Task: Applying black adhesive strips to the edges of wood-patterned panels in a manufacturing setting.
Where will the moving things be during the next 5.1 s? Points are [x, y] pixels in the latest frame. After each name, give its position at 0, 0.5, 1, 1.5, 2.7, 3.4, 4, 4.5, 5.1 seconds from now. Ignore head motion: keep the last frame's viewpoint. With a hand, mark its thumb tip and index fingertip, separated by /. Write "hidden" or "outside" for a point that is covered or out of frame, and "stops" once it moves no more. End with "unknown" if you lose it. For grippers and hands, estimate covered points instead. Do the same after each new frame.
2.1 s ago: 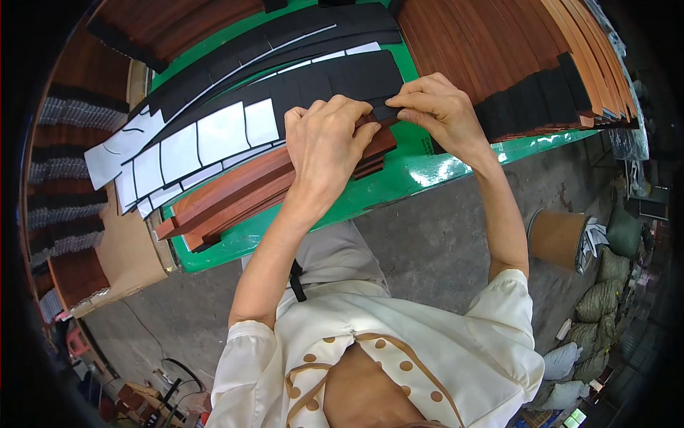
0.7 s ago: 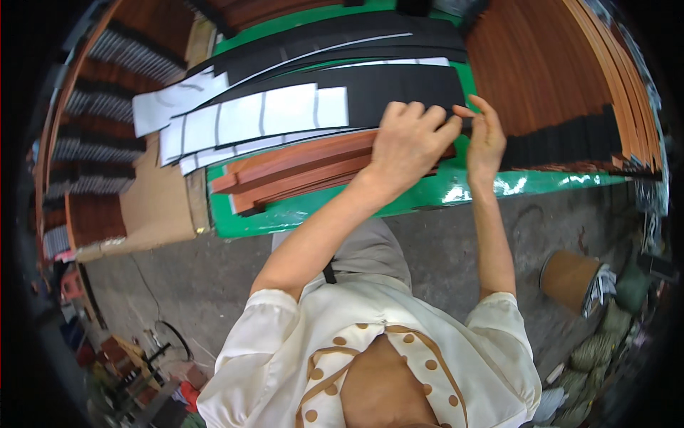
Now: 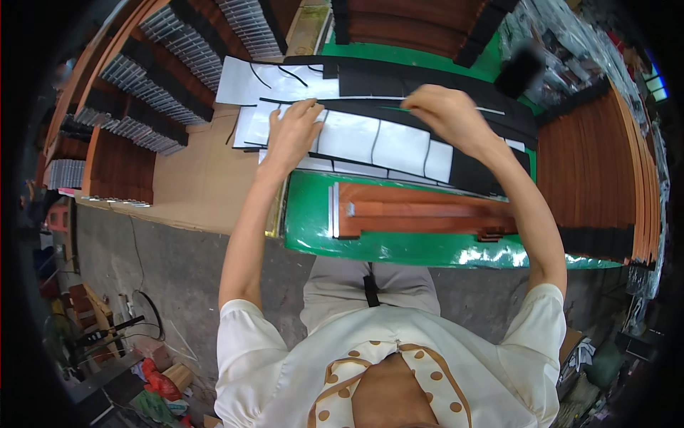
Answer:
wood-patterned panel: [440, 211] [440, 211] [440, 211] [440, 211] [449, 208] [446, 206] [448, 207] [446, 206] [425, 191]
short black adhesive strip: hidden [339, 79] [337, 68] [341, 115] [382, 205] [374, 198] [369, 200] [369, 199] [345, 231]
left hand: [318, 126]/[319, 109] [338, 113]/[329, 95] [334, 105]/[329, 90] [329, 108]/[330, 116] [350, 218]/[339, 187] [359, 209]/[355, 190] [361, 210]/[354, 194] [353, 210]/[374, 200] [337, 224]/[328, 201]
right hand: [416, 111]/[409, 105] [343, 82]/[340, 78] [345, 65]/[346, 63] [358, 113]/[348, 104] [391, 217]/[388, 198] [384, 210]/[379, 193] [378, 211]/[378, 197] [534, 182]/[536, 167] [519, 206]/[528, 192]

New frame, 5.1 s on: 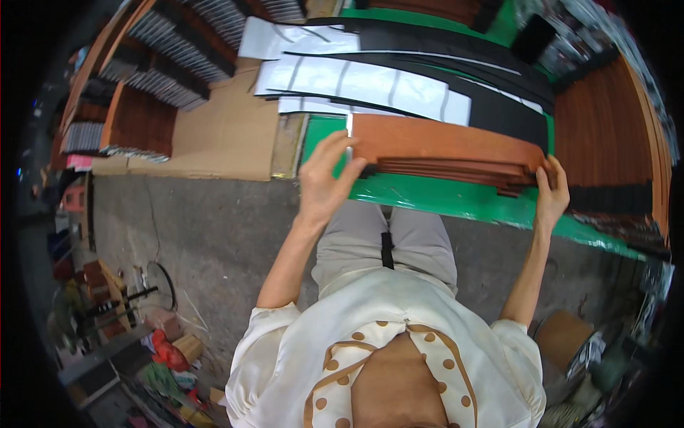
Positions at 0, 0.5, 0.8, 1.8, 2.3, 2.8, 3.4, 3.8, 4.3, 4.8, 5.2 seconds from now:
wood-patterned panel: [111, 118] [111, 118] [119, 103] [378, 149] [464, 141] [473, 155] [473, 155] [473, 155] [463, 144] stops
short black adhesive strip: hidden hidden hidden hidden hidden [461, 87] [515, 88] [554, 93] [564, 157] [554, 153] [551, 152]
left hand: [361, 162]/[353, 139] [143, 139]/[121, 137] [122, 124]/[101, 124] [245, 234]/[261, 205] [369, 150]/[366, 131] [404, 104]/[419, 92] [429, 134]/[447, 127] [419, 87]/[432, 79] [542, 163]/[546, 146] [540, 159]/[538, 145] [538, 159]/[537, 144]
right hand: [541, 169]/[549, 156] [560, 159]/[567, 147] [535, 140]/[535, 127] [359, 174]/[342, 161] [489, 154]/[491, 133] [471, 94]/[470, 89] [471, 83]/[473, 85] [558, 85]/[544, 83] [564, 162]/[569, 151] [557, 159]/[560, 147] [555, 160]/[556, 148]

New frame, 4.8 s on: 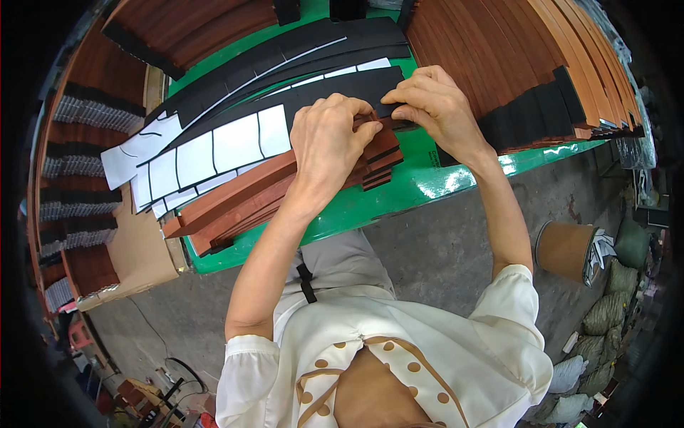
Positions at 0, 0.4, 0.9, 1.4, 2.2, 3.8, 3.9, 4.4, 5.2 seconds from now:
wood-patterned panel: [280, 170] [280, 170] [281, 169] [281, 170] [276, 171] [272, 193] stops
short black adhesive strip: hidden hidden hidden hidden hidden [173, 117] [173, 117] [187, 108] [142, 152]
left hand: [374, 127]/[363, 114] [372, 129]/[362, 112] [371, 127]/[363, 115] [377, 127]/[368, 111] [374, 124]/[367, 108] [172, 141]/[165, 127] [176, 135]/[169, 121] [190, 138]/[182, 125] [137, 157]/[140, 150]
right hand: [395, 114]/[391, 98] [393, 117]/[386, 102] [393, 116]/[387, 102] [392, 119]/[386, 103] [412, 107]/[405, 94] [188, 109]/[188, 105] [184, 111]/[184, 107] [195, 107]/[193, 105] [155, 149]/[155, 143]

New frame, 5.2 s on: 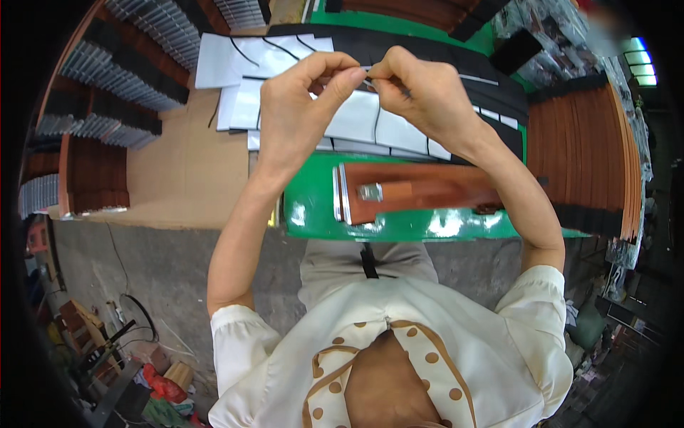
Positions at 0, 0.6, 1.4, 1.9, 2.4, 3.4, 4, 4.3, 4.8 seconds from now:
wood-patterned panel: [451, 193] [458, 177] [457, 174] [458, 175] [456, 174] [463, 175] stops
short black adhesive strip: hidden [548, 212] [546, 207] [546, 208] [548, 206] [549, 195] [551, 197] stops
short black adhesive strip: [367, 76] [403, 186] [390, 178] [388, 180] [388, 175] [382, 178] stops
left hand: [358, 76]/[350, 69] [377, 200]/[370, 170] [375, 189]/[368, 167] [376, 189]/[367, 168] [370, 182]/[365, 164] [367, 185]/[370, 176] stops
right hand: [376, 84]/[386, 80] [418, 186]/[409, 173] [405, 183]/[400, 174] [404, 184]/[399, 175] [418, 184]/[411, 166] [394, 187]/[394, 175] stops

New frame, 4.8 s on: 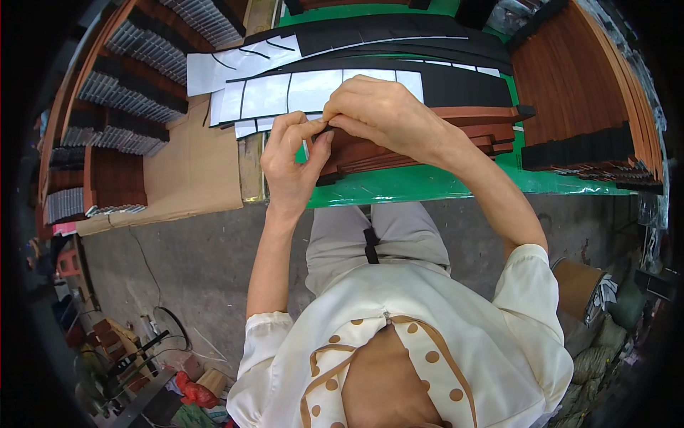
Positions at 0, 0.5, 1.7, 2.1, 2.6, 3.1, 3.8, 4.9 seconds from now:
short black adhesive strip: [526, 111] [522, 110] [523, 111] [514, 108] [507, 105] [511, 114] [514, 113] [511, 143]
short black adhesive strip: [329, 125] [333, 124] [323, 125] [304, 126] [290, 128] [293, 134] [296, 128] [319, 174]
left hand: [323, 136]/[318, 124] [326, 137]/[320, 121] [316, 133]/[315, 122] [299, 132]/[300, 115] [292, 132]/[286, 118] [298, 138]/[293, 125] [282, 142]/[280, 133] [299, 176]/[287, 155]
right hand: [338, 126]/[333, 114] [346, 128]/[340, 114] [457, 126]/[452, 113] [513, 115]/[518, 99] [516, 111]/[514, 97] [518, 120]/[514, 108] [524, 117]/[521, 108] [506, 139]/[515, 128]

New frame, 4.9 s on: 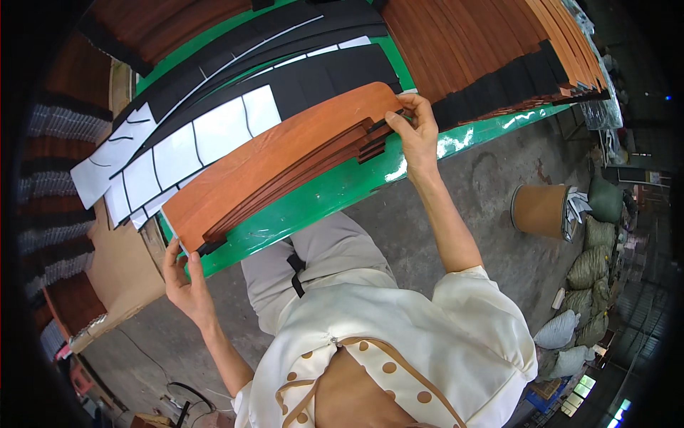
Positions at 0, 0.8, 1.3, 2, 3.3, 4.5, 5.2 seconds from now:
wood-patterned panel: [276, 153] [236, 177] stops
wood-patterned panel: hidden hidden hidden [74, 306] [254, 184] stops
left hand: [189, 260]/[170, 244] [125, 297]/[106, 293] [65, 348]/[63, 352] [142, 385]/[134, 386] [159, 155]/[151, 140] [155, 136]/[144, 127] [155, 140]/[143, 128]
right hand: [383, 116]/[392, 98] [429, 93]/[424, 83] [419, 86]/[416, 73] [277, 159]/[252, 161] [199, 80]/[187, 86] [152, 102]/[151, 102] [153, 98]/[145, 97]

